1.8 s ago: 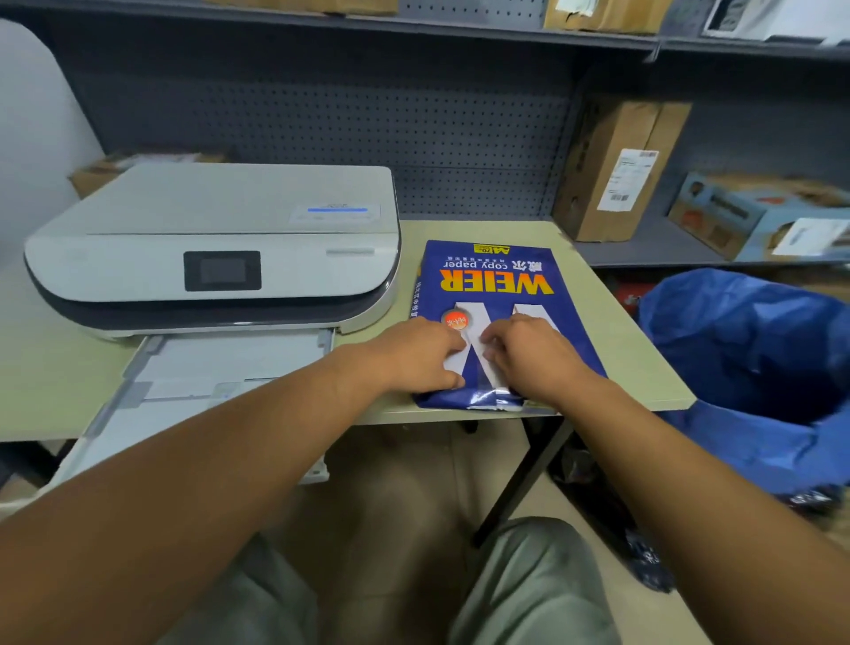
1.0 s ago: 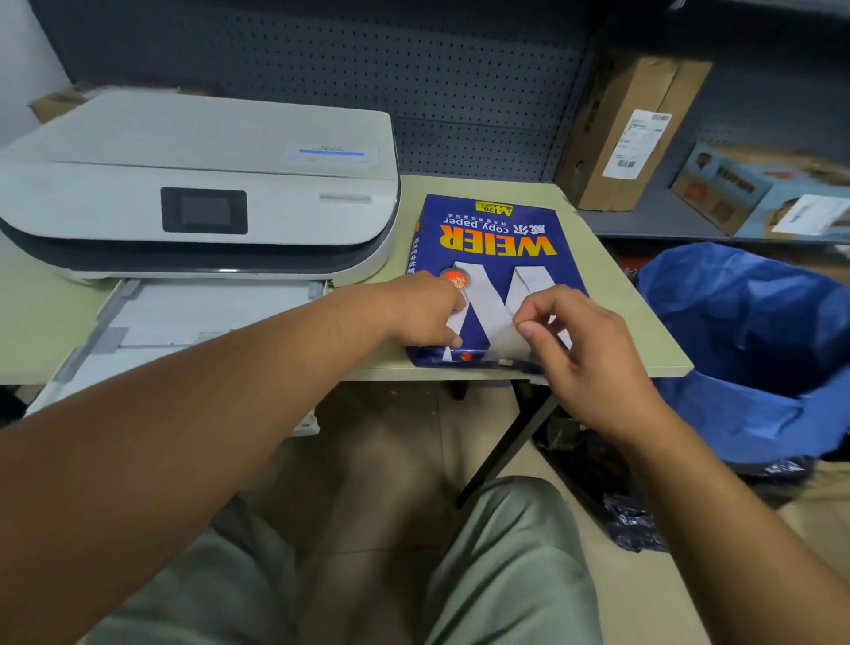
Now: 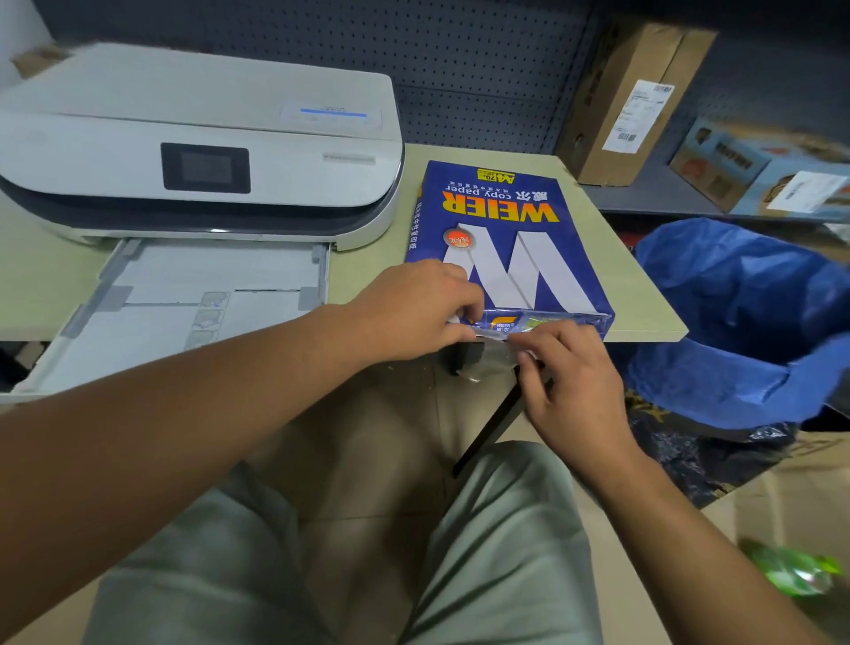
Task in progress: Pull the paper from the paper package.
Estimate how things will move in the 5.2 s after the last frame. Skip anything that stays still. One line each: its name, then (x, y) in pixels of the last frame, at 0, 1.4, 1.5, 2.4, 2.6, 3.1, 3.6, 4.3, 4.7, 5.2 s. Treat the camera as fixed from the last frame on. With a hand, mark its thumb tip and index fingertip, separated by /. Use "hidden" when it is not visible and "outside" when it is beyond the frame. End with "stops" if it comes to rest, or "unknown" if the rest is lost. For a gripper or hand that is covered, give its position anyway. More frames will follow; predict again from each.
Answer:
white sheet of paper: hidden hidden hidden hidden hidden hidden (487, 305) (529, 342) (520, 376) (522, 448)
left hand: (483, 326)/(480, 304) (465, 283)/(468, 271) (465, 282)/(468, 269) (459, 275)/(461, 266) (458, 273)/(461, 267) (461, 278)/(464, 266) (457, 274)/(462, 267) (457, 291)/(458, 285) (441, 344)/(435, 335) (430, 452)/(436, 395)
right hand: (529, 353)/(519, 338) (497, 314)/(498, 306) (496, 317)/(495, 299) (519, 320)/(499, 299) (511, 313)/(496, 288) (504, 309)/(500, 301) (522, 320)/(501, 286) (518, 353)/(510, 342) (532, 428)/(516, 413) (638, 472)/(639, 424)

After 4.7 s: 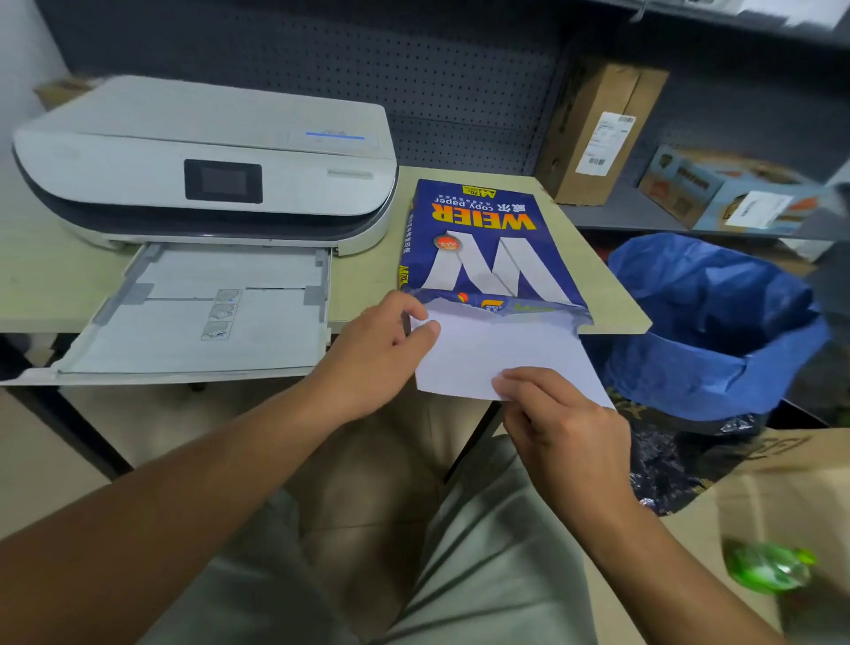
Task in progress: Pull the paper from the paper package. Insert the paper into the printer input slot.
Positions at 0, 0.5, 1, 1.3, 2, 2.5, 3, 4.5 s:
white sheet of paper: (502, 350) (505, 408) (513, 425) (548, 436) (212, 380) (137, 380) (142, 370) (137, 349)
left hand: (434, 323)/(428, 318) (425, 418)/(429, 371) (415, 447)/(426, 387) (413, 464)/(441, 390) (63, 432)/(87, 329) outside/(34, 345) (31, 420)/(32, 364) (14, 501)/(63, 375)
right hand: (514, 394)/(499, 384) (598, 415)/(600, 381) (610, 450)/(591, 403) (672, 458)/(660, 396) (324, 370)/(304, 322) (187, 455)/(229, 359) (186, 573)/(189, 370) (205, 493)/(235, 365)

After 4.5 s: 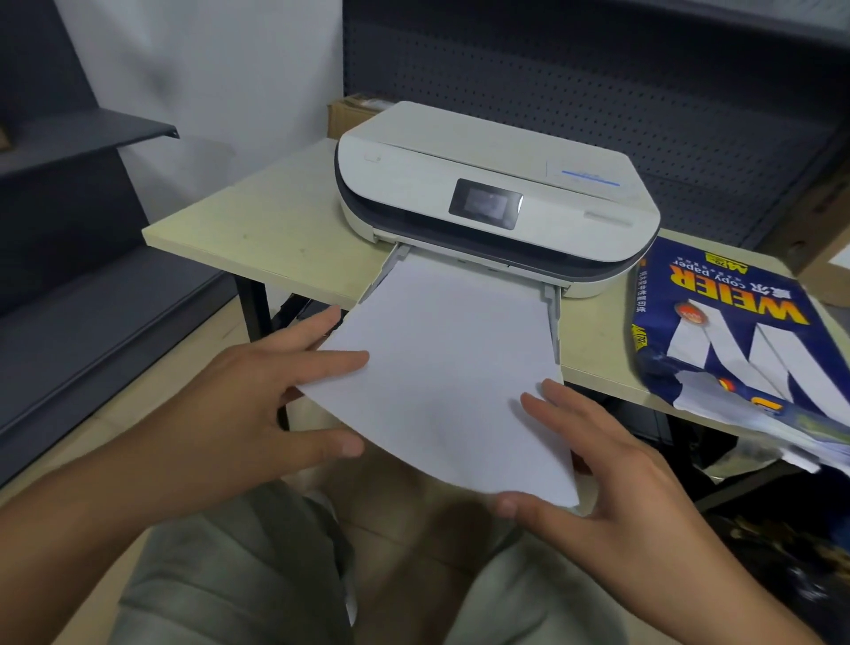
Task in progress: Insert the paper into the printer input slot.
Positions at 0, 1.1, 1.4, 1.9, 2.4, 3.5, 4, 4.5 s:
white sheet of paper: (454, 354) (469, 305) (470, 305) (466, 307) (465, 307) (466, 308) stops
printer input tray: (549, 319) (549, 319) (549, 319) (549, 319) (549, 319) (549, 319) (469, 330) (471, 330)
left hand: (350, 465)/(382, 356) (399, 347)/(395, 315) (402, 345)/(399, 319) (407, 349)/(402, 318) (404, 352)/(405, 305) (403, 357)/(412, 308) (411, 358)/(418, 306) (418, 379)/(423, 324)
right hand: (506, 530)/(509, 392) (510, 377)/(524, 331) (505, 376)/(520, 323) (510, 382)/(531, 343) (511, 387)/(527, 335) (514, 393)/(527, 318) (505, 392)/(526, 316) (495, 404)/(515, 322)

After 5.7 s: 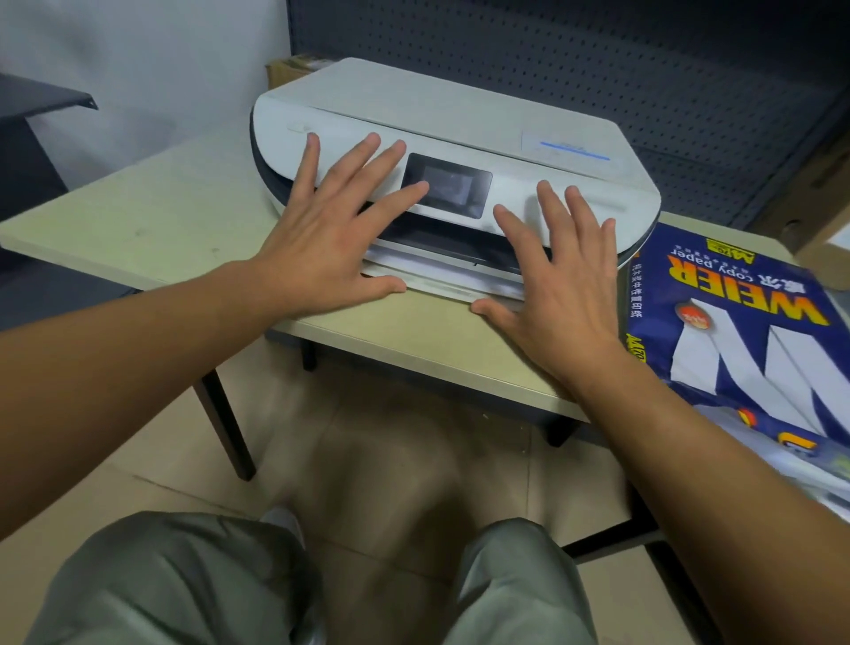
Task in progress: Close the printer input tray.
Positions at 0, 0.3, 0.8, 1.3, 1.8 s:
printer input tray: (438, 283) (442, 272) (443, 266) stops
left hand: (408, 280)/(419, 177) (410, 270)/(417, 173) (407, 252)/(415, 176) stops
right hand: (477, 299)/(507, 208) (478, 288)/(513, 197) (485, 268)/(518, 207) (488, 263)/(519, 211) (505, 275)/(519, 213)

